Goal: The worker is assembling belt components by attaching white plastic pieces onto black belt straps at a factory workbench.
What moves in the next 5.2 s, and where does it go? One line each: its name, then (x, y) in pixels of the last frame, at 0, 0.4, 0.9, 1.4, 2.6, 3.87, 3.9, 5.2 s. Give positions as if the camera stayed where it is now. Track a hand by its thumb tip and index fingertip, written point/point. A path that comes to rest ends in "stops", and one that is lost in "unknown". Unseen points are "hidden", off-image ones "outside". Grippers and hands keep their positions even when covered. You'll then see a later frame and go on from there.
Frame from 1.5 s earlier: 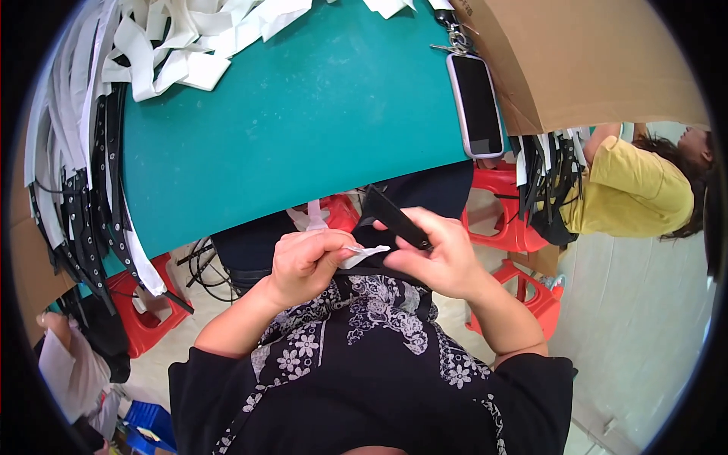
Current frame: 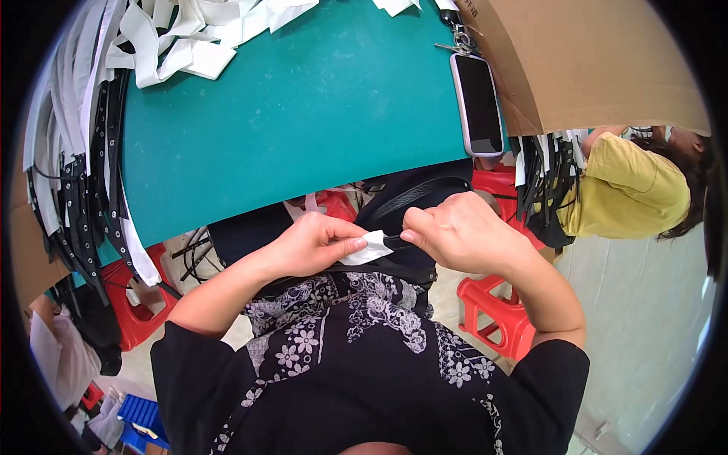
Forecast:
white fabric sleeve: (364, 249) (372, 234) (425, 226) (396, 213) (412, 221) (401, 200) (404, 200) (407, 186)
black belt strap with eyelets: (398, 241) (416, 225) (456, 226) (467, 217) (482, 226) (483, 201) (484, 205) (507, 178)
left hand: (363, 246)/(368, 243) (371, 232)/(374, 233) (429, 217)/(436, 218) (401, 199)/(409, 203) (420, 210)/(429, 209) (405, 186)/(413, 186) (407, 187)/(416, 187) (406, 173)/(415, 174)
right hand: (406, 237)/(429, 230) (431, 216)/(430, 209) (457, 222)/(453, 204) (491, 223)/(496, 229) (504, 237)/(522, 233) (534, 209)/(551, 209) (536, 210)/(554, 209) (570, 188)/(582, 174)

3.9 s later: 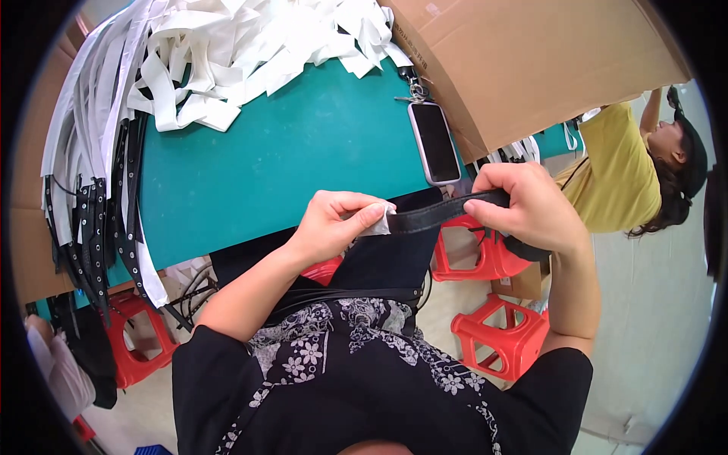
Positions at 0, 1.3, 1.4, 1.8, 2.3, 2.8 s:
white fabric sleeve: (377, 221) (378, 209) (382, 212) (390, 212) stops
black belt strap with eyelets: (438, 213) (448, 185) (448, 186) (419, 203) (423, 196) (425, 200)
right hand: (478, 206)/(494, 203) (490, 177)/(500, 166) (486, 174)/(498, 165) (423, 212)/(431, 194) (434, 206)/(439, 193) (437, 210)/(436, 193)

